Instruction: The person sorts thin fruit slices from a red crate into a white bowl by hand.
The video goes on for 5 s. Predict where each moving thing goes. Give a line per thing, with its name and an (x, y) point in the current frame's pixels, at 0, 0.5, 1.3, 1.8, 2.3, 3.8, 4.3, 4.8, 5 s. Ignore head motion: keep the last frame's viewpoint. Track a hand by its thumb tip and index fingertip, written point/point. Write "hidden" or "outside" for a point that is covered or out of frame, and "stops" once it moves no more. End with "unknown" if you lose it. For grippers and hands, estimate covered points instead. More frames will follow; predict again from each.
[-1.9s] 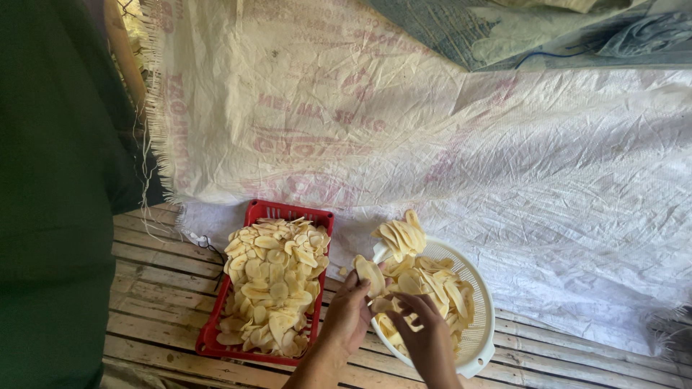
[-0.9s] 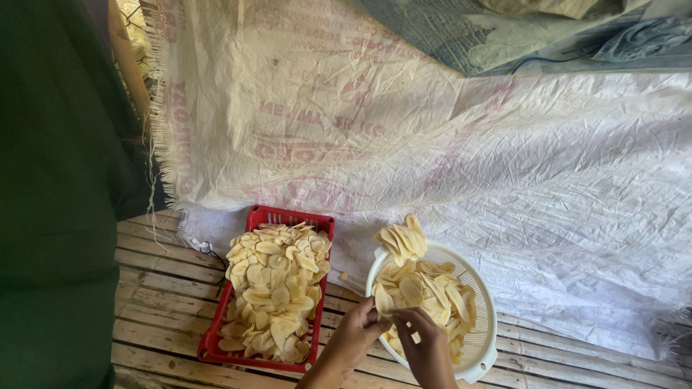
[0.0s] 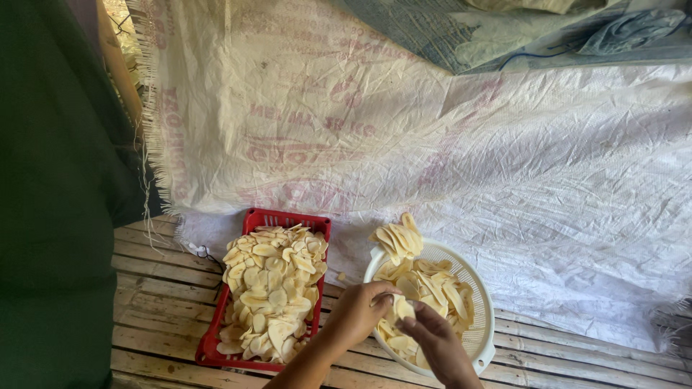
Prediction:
bunch of pale fruit slices: (401, 307) (373, 287) (395, 319) (405, 317) hidden hidden hidden hidden hidden
bunch of pale fruit slices: hidden hidden hidden hidden hidden (331, 300) (342, 303) (351, 305) (362, 312)
left hand: (392, 300)/(398, 293) (373, 291)/(370, 290) (394, 316)/(397, 314) (406, 326)/(405, 321) (301, 255)/(279, 256) (334, 296)/(336, 284) (343, 304)/(342, 292) (344, 300)/(350, 287) (357, 312)/(363, 294)
right hand: (409, 322)/(403, 306) (443, 308)/(446, 298) (414, 316)/(410, 305) (414, 318)/(410, 306) (439, 306)/(438, 300) (344, 301)/(335, 283) (364, 290)/(359, 276) (451, 274)/(448, 263) (402, 296)/(398, 281)

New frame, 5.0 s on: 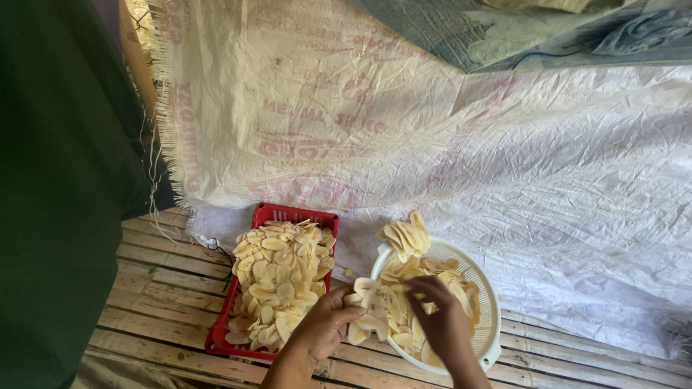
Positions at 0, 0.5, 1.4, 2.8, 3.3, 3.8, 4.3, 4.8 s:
bunch of pale fruit slices: (369, 310) (368, 292) (372, 291) (374, 310) (378, 294) (381, 304) (386, 315) hidden
left hand: (364, 310)/(370, 293) (362, 303)/(370, 281) (355, 288)/(364, 273) (369, 305)/(374, 293) (364, 293)/(366, 275) (379, 312)/(370, 275) (391, 319)/(378, 278) (333, 291)/(330, 263)
right hand: (408, 296)/(405, 281) (367, 331)/(370, 300) (383, 328)/(375, 309) (439, 290)/(432, 284) (393, 314)/(395, 294) (390, 304)/(387, 290) (447, 288)/(443, 271) (435, 293)/(431, 283)

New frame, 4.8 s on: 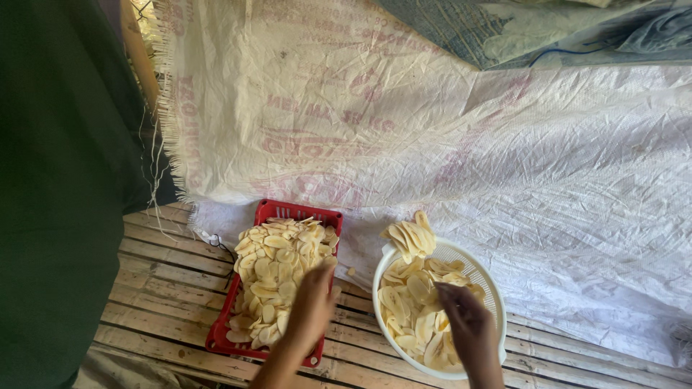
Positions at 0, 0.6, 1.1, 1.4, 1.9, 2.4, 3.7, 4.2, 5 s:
small bunch of pale fruit slices: hidden (306, 288) (301, 269) (341, 289) (352, 296) (372, 305) hidden hidden hidden
bunch of pale fruit slices: hidden hidden hidden hidden hidden hidden (283, 229) (286, 223) (323, 303)
left hand: (335, 292)/(333, 263) (308, 298)/(303, 281) (302, 268)/(294, 250) (340, 291)/(334, 267) (343, 282)/(345, 266) (366, 307)/(365, 278) (273, 240)/(284, 228) (275, 225)/(279, 215) (315, 298)/(324, 282)
right hand: (442, 297)/(437, 286) (452, 291)/(449, 280) (409, 301)/(406, 290) (365, 306)/(364, 284) (417, 292)/(414, 282) (428, 295)/(430, 288) (432, 300)/(426, 288) (424, 312)/(424, 305) (357, 286)/(354, 273)

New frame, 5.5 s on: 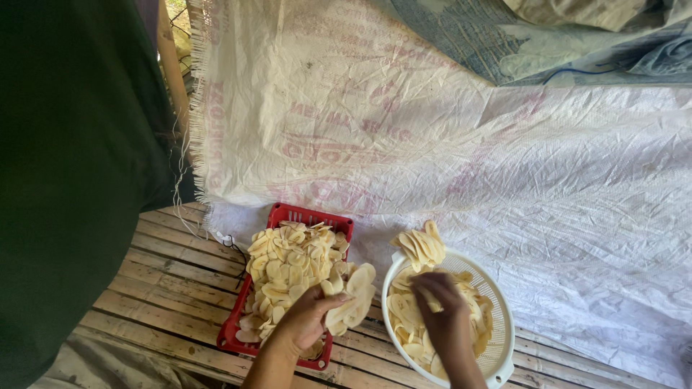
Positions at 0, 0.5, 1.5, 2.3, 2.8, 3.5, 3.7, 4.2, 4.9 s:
bunch of pale fruit slices: (349, 297) (363, 311) (390, 322) (374, 300) (385, 304) (390, 312) (399, 313) (403, 327) (393, 304)
left hand: (344, 297)/(352, 289) (369, 319)/(372, 306) (389, 327)/(393, 313) (364, 294)/(374, 294) (382, 301)/(389, 295) (382, 310)/(388, 297) (387, 315)/(397, 309) (398, 327)/(403, 307) (380, 294)/(391, 289)
right hand: (412, 291)/(411, 277) (378, 317)/(375, 295) (407, 299)/(403, 284) (394, 313)/(391, 304) (404, 318)/(400, 307) (482, 280)/(476, 271) (436, 289)/(435, 272) (420, 288)/(415, 284) (405, 315)/(405, 293)

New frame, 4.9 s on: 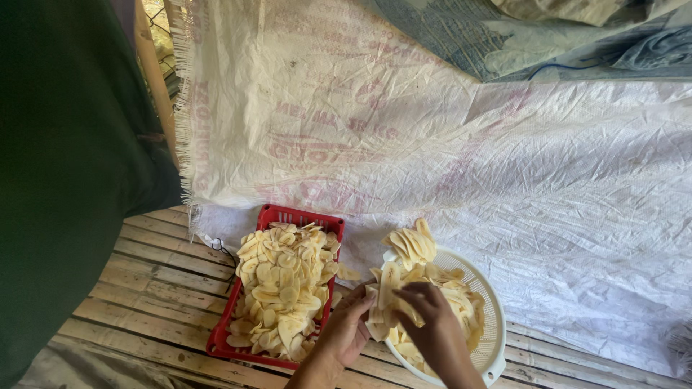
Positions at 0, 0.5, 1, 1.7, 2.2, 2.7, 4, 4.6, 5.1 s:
bunch of pale fruit slices: (385, 303) (389, 312) (387, 308) (390, 309) (381, 299) (387, 302) (378, 288) (400, 302) (405, 303)
left hand: (372, 293)/(383, 288) (379, 304)/(388, 293) (376, 320)/(386, 291) (383, 317)/(389, 290) (375, 315)/(371, 281) (378, 323)/(378, 283) (354, 291)/(368, 272) (389, 309)/(390, 286) (391, 307)/(396, 297)
right hand: (397, 314)/(397, 291) (413, 289)/(408, 284) (472, 271)/(466, 269) (404, 299)/(405, 297) (442, 296)/(449, 281) (408, 316)/(403, 304) (372, 318)/(380, 301) (419, 289)/(417, 285) (441, 289)/(439, 281)

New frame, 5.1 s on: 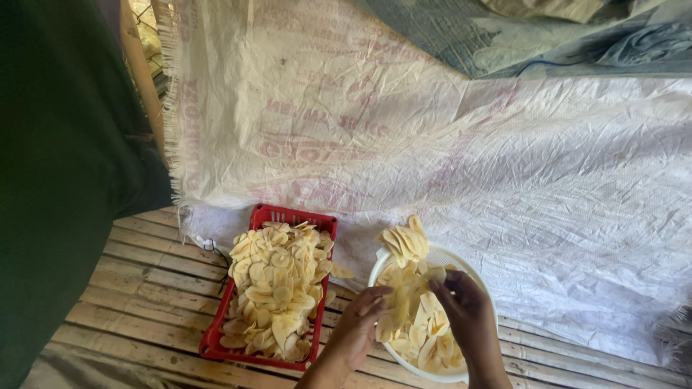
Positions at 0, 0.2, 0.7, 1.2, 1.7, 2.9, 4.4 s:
bunch of pale fruit slices: (399, 300) (368, 291) (364, 284) (359, 279) (369, 295) (377, 293) (368, 288)
left hand: (385, 304)/(390, 294) (353, 291)/(357, 267) (350, 286)/(349, 261) (350, 292)/(346, 262) (367, 306)/(366, 276) (365, 299)/(367, 278) (362, 294)/(363, 272)
right hand: (434, 285)/(433, 278) (443, 297)/(441, 291) (371, 325)/(370, 300) (410, 297)/(407, 279) (382, 302)/(380, 282) (385, 315)/(390, 306) (367, 315)/(366, 290)

